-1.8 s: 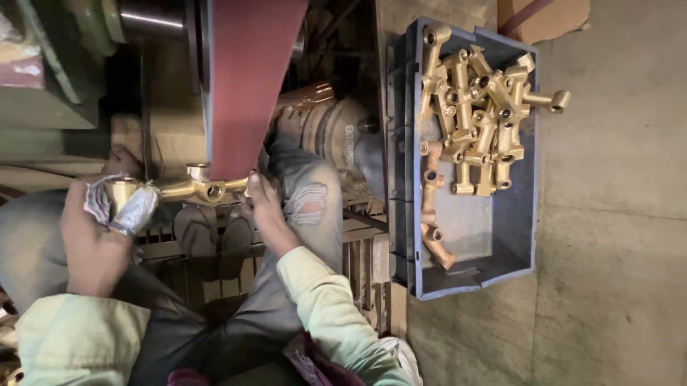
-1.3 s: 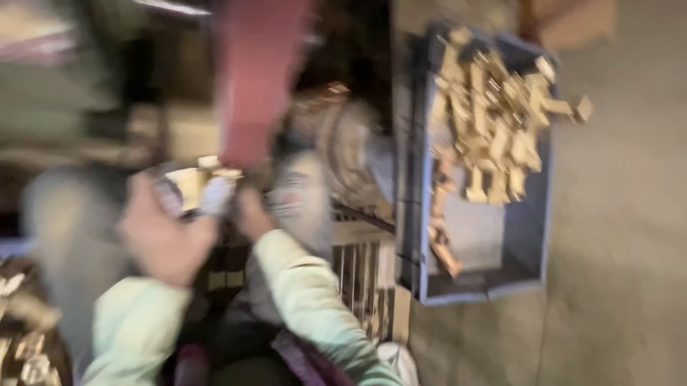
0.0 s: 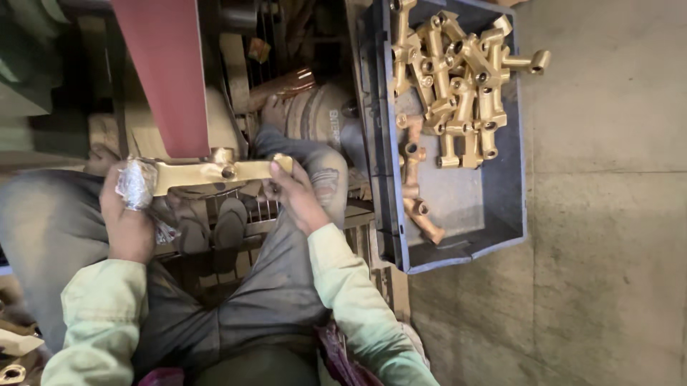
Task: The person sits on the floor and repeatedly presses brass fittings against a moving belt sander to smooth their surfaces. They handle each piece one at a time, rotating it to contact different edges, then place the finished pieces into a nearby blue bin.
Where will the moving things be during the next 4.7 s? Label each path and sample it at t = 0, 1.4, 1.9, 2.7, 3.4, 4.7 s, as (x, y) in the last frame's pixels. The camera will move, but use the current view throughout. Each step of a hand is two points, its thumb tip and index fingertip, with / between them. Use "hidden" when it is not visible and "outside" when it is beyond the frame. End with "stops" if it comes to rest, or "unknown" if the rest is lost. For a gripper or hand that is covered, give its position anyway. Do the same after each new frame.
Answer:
brass faucet fitting: (213, 172) (165, 194) (171, 171) (193, 241) (231, 246) (225, 164)
crumpled foil wrapper: (137, 191) (88, 223) (93, 194) (114, 300) (186, 250) (188, 197)
left hand: (145, 177)/(150, 172) (87, 204)/(91, 196) (98, 178)/(90, 163) (92, 276)/(101, 257) (204, 253)/(201, 225) (196, 195)/(201, 172)
right hand: (274, 166)/(268, 166) (237, 180)/(236, 170) (242, 154)/(227, 158) (231, 257)/(210, 243) (228, 267)/(229, 210) (222, 188)/(221, 161)

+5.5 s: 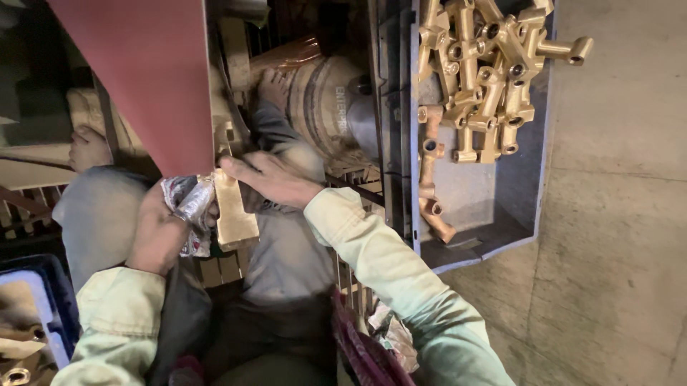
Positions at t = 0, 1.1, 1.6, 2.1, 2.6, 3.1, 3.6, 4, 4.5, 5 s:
brass faucet fitting: (229, 188) (238, 277) (235, 196) (233, 180) (228, 178) (230, 188) (243, 199) (267, 322) (284, 280) (252, 262)
crumpled foil wrapper: (191, 208) (188, 295) (193, 213) (191, 208) (190, 209) (190, 210) (203, 214) (212, 317) (204, 349) (195, 291)
left hand: (203, 201)/(205, 178) (212, 291)/(212, 263) (208, 208)/(210, 189) (206, 198)/(209, 185) (200, 207)/(208, 185) (201, 203)/(209, 187) (204, 224)/(210, 206) (218, 327)/(205, 281) (234, 358)/(204, 309) (221, 301)/(214, 266)
right hand: (228, 166)/(240, 182) (258, 300)/(271, 241) (237, 215)/(227, 179) (222, 213)/(223, 173) (225, 204)/(229, 154) (226, 171)/(227, 177) (245, 165)/(230, 173) (262, 285)/(251, 301) (257, 329)/(292, 260) (248, 291)/(264, 248)

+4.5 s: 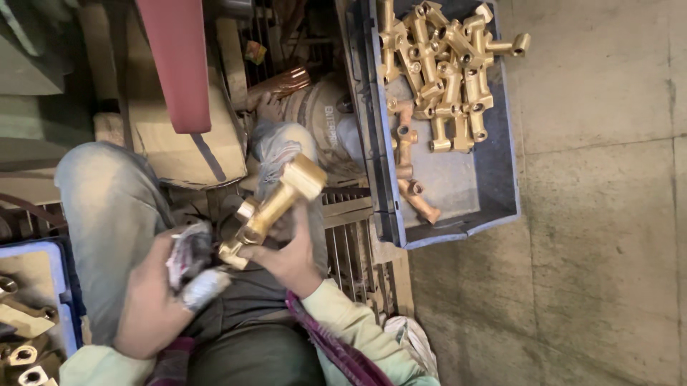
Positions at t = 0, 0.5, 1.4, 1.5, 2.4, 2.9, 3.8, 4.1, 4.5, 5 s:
brass faucet fitting: (268, 212) (240, 200) (220, 140) (220, 141) (240, 190) (226, 195) (223, 143) (223, 143) (226, 132) (222, 128)
crumpled foil wrapper: (195, 265) (188, 220) (184, 161) (183, 160) (191, 214) (179, 210) (182, 158) stops
left hand: (222, 273)/(195, 232) (211, 230)/(205, 199) (200, 151)/(200, 144) (200, 149)/(199, 143) (212, 222)/(203, 197) (202, 207)/(206, 183) (202, 151)/(200, 144) stops
right hand: (244, 253)/(275, 198) (236, 228)/(251, 191) (222, 144)/(225, 119) (221, 142)/(223, 121) (243, 199)/(240, 171) (255, 208)/(253, 166) (233, 157)/(223, 111) (225, 164)/(223, 115) (221, 158)/(221, 130) (220, 142)/(216, 120)

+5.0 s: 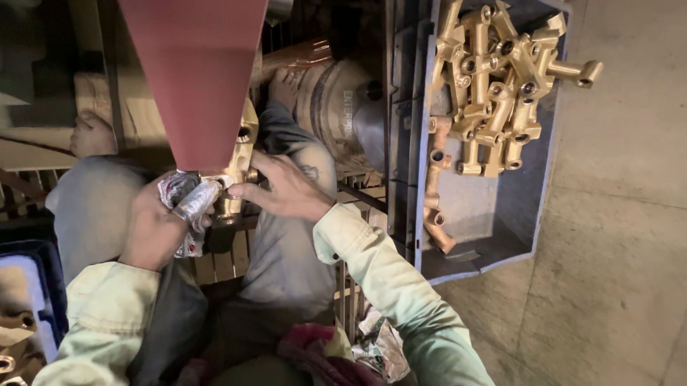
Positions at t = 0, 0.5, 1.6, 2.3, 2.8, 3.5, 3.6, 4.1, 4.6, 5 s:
brass faucet fitting: (237, 166) (231, 181) (256, 266) (242, 236) (233, 182) (221, 176) (216, 173) (233, 193) (229, 177) (204, 207)
crumpled foil wrapper: (189, 204) (188, 204) (209, 365) (158, 250) (148, 192) (143, 193) (142, 191) (153, 198) (154, 193) (121, 239)
left hand: (207, 194)/(208, 186) (205, 188)/(211, 187) outside/(214, 313) (171, 271)/(168, 219) (181, 203)/(158, 160) (166, 186)/(154, 160) (162, 184)/(153, 160) (162, 214)/(157, 168) (182, 192)/(167, 154) (149, 231)/(139, 194)
right hand: (234, 191)/(230, 153) (232, 165)/(226, 163) (271, 274)/(272, 259) (288, 242)/(302, 212) (274, 190)/(292, 160) (261, 180)/(285, 154) (259, 178)/(283, 153) (273, 208)/(292, 176) (272, 191)/(294, 162) (257, 210)/(267, 178)

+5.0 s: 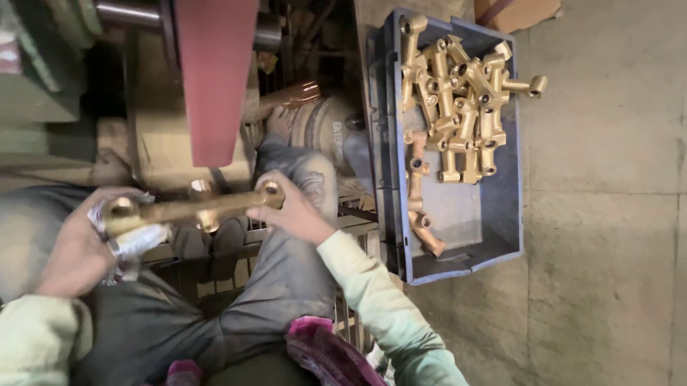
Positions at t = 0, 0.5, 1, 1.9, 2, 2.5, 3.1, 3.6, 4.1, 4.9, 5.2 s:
brass faucet fitting: (202, 208) (178, 188) (186, 183) (183, 195) (182, 190) (189, 187) (279, 252) (242, 256) (232, 191) (227, 183) (229, 186)
crumpled foil wrapper: (127, 238) (104, 201) (119, 199) (110, 211) (112, 205) (116, 219) (157, 304) (163, 285) (158, 203) (158, 221) (157, 228)
left hand: (152, 230)/(144, 198) (103, 216)/(111, 164) (119, 208)/(121, 165) (117, 229)/(119, 181) (117, 222)/(118, 172) (119, 207)/(121, 184) (188, 304)/(180, 273) (178, 283)/(176, 243) (169, 209)/(166, 169) (161, 208)/(172, 183) (164, 211)/(176, 192)
right hand: (249, 208)/(258, 182) (247, 177)/(240, 172) (253, 156)/(242, 164) (249, 174)/(238, 177) (247, 167)/(236, 170) (254, 154)/(236, 165) (270, 290)/(274, 249) (286, 284)/(282, 224) (275, 199)/(277, 173) (266, 192)/(276, 170) (266, 192)/(272, 168)

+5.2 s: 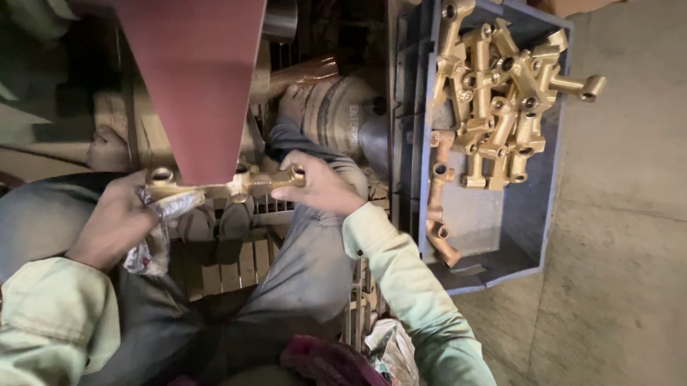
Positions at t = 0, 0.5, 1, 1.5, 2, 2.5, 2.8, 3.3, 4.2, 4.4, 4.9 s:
brass faucet fitting: (234, 186) (228, 209) (179, 198) (179, 180) (179, 171) (175, 189) (168, 270) hidden hidden hidden hidden
brass faucet fitting: (444, 57) (444, 57) (444, 57) (444, 57) (444, 57) (444, 57) (444, 57) (444, 57) (497, 147) (527, 249) (230, 313)
crumpled foil wrapper: (156, 227) (154, 227) (97, 201) (110, 212) (100, 213) (103, 204) (104, 260) hidden hidden hidden (217, 310)
left hand: (164, 209)/(177, 189) (156, 236)/(157, 192) (93, 221)/(106, 176) (98, 207)/(109, 164) (100, 199)/(108, 170) (111, 202)/(90, 161) (161, 278)/(150, 216) (311, 77)/(331, 77) (308, 107)/(307, 95) (273, 207)/(267, 174) (228, 324)/(210, 275)
right hand: (273, 195)/(282, 167) (277, 207)/(286, 187) (241, 208)/(252, 176) (232, 196)/(250, 167) (230, 178)/(248, 159) (245, 202)/(257, 174) (254, 273)/(259, 261) (466, 194)/(483, 182) (500, 163)/(517, 147) (535, 270)/(535, 236) (242, 339)/(238, 290)

